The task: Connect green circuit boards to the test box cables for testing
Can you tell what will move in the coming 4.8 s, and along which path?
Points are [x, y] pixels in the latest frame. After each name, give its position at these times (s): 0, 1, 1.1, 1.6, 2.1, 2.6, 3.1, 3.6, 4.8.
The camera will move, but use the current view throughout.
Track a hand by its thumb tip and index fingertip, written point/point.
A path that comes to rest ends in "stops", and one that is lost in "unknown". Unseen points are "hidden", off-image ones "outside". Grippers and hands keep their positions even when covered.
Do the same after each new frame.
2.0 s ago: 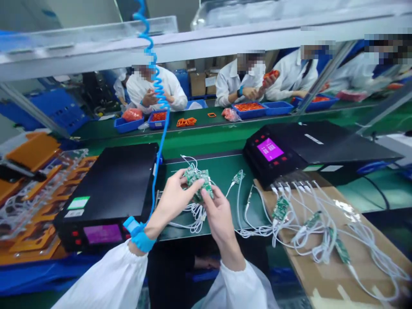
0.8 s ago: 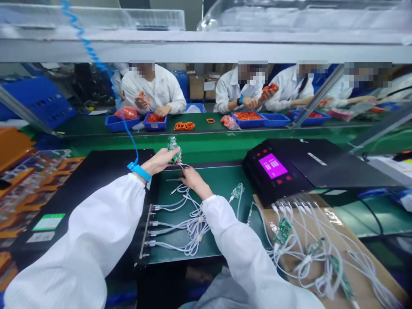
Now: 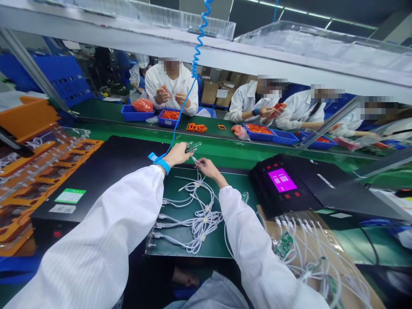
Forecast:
bunch of green circuit boards: [191, 148] [191, 150] [191, 150] [191, 151] [191, 153] [192, 155] [191, 154] [192, 154] [190, 158]
left hand: [193, 154]/[192, 154] [192, 157]/[189, 155] [191, 157]/[189, 155] [189, 158]/[189, 155] [188, 159]/[189, 156] [192, 161]/[190, 159] [191, 160]/[188, 157] [191, 160]/[189, 158] [188, 166]/[185, 163]
right hand: [195, 164]/[196, 164] [203, 161]/[202, 162] [203, 161]/[201, 162] [203, 162]/[201, 161] [202, 163]/[199, 162] [203, 162]/[201, 163] [205, 162]/[203, 163] stops

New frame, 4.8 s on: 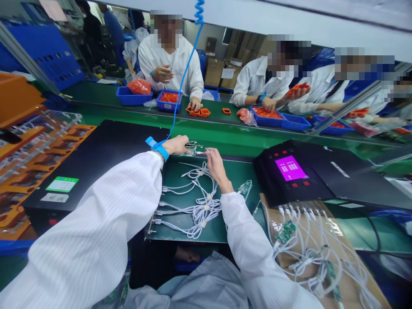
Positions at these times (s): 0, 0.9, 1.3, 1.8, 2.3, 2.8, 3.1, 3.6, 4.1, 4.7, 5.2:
green circuit board: [192, 151] [189, 154] [188, 155] [187, 156] [186, 156] [186, 156] [185, 156] hidden hidden [187, 155] [187, 155]
white test cable: [203, 154] [197, 158] [195, 158] [194, 157] [193, 156] [195, 155] stops
left hand: [189, 153]/[185, 150] [188, 160]/[185, 153] [187, 159]/[184, 154] [187, 159]/[184, 154] [188, 157]/[186, 152] [188, 156]/[186, 152] [189, 157]/[185, 153] [187, 156]/[185, 153] [184, 160]/[184, 157] [185, 158]/[185, 154] [192, 147]/[188, 147]
right hand: [208, 153]/[202, 153] [188, 164]/[181, 160] [185, 165]/[181, 162] [186, 165]/[184, 164] [187, 162]/[185, 162] [186, 161]/[183, 162] [187, 162]/[185, 162] [185, 163]/[181, 163] [186, 161]/[184, 161] [193, 153]/[194, 156] [196, 154]/[197, 155]

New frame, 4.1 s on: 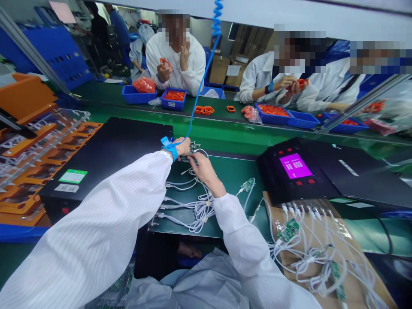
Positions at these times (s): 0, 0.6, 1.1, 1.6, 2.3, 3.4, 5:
bunch of green circuit boards: [194, 146] [194, 147] [197, 137] [196, 134] [196, 133] hidden hidden
white test cable: hidden [188, 171] [188, 171] [188, 170] [188, 164] [211, 149] [209, 152]
left hand: [187, 157]/[187, 153] [188, 155]/[188, 151] [195, 144]/[191, 144] [201, 139]/[195, 143] [196, 144]/[195, 144] unknown
right hand: [189, 158]/[187, 158] [196, 150]/[197, 153] [199, 152]/[200, 152] [189, 169]/[185, 167] [189, 164]/[189, 164] [212, 147]/[210, 149] [210, 151]/[208, 153]

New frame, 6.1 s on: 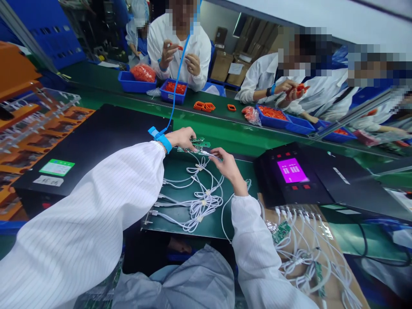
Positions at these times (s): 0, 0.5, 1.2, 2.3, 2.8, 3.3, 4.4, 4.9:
bunch of green circuit boards: [201, 143] [198, 143] [191, 150] [191, 155] [191, 156] [193, 157] stops
white test cable: [208, 154] [216, 147] [195, 159] [189, 166] [189, 167] [192, 165] stops
left hand: [196, 152]/[191, 145] [194, 151]/[193, 143] [187, 160]/[186, 153] [191, 169]/[186, 162] [193, 167]/[188, 161] [193, 159]/[191, 158] [192, 163]/[189, 159] [195, 161]/[195, 159]
right hand: [209, 157]/[209, 154] [217, 152]/[216, 150] [188, 163]/[185, 160] [184, 168]/[182, 166] [185, 167]/[183, 166] [188, 165]/[184, 164] stops

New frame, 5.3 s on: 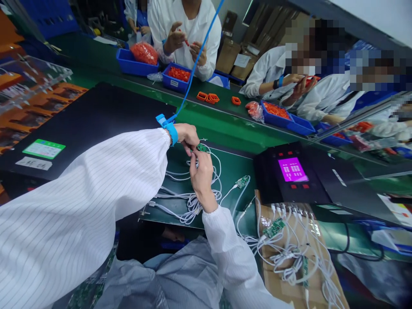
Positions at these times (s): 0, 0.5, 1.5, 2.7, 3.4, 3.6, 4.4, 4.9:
bunch of green circuit boards: [202, 147] [200, 144] [201, 116] [209, 122] [209, 140] [207, 143] [207, 146] [207, 146]
white test cable: [197, 158] [197, 155] [224, 147] [226, 157] [219, 162] [215, 167] [208, 172] [215, 168]
left hand: [196, 153]/[198, 150] [196, 155]/[197, 151] [200, 117]/[201, 121] [219, 132]/[211, 132] [207, 145]/[204, 138] [207, 146]/[202, 140] [210, 149]/[205, 140] [209, 148]/[208, 141]
right hand: [195, 155]/[189, 150] [194, 154]/[190, 152] [220, 142]/[217, 142] [223, 160]/[221, 159] [219, 163]/[216, 165] [216, 167]/[214, 167] [209, 176]/[208, 175] [217, 170]/[213, 173]

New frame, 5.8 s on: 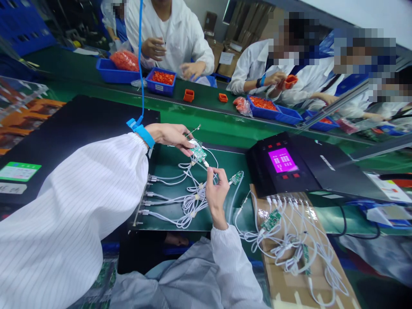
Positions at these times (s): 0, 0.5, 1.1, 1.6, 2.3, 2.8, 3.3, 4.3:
bunch of green circuit boards: [196, 149] [197, 148] [198, 149] [198, 150] [196, 141] [195, 145] [195, 145] [188, 155]
white test cable: hidden hidden hidden [194, 188] [194, 188] [193, 180] [207, 183] [241, 179]
left hand: [197, 149]/[195, 144] [197, 149]/[195, 143] [199, 151]/[196, 145] [199, 153]/[196, 149] [198, 146]/[197, 140] [198, 148]/[195, 143] [197, 148]/[193, 144] [190, 154]/[184, 155]
right hand: [211, 169]/[207, 171] [212, 168]/[208, 170] [210, 168]/[206, 171] [211, 168]/[206, 171] [219, 172]/[218, 168] [190, 178]/[188, 175] [208, 183]/[205, 181] [225, 168]/[225, 165]

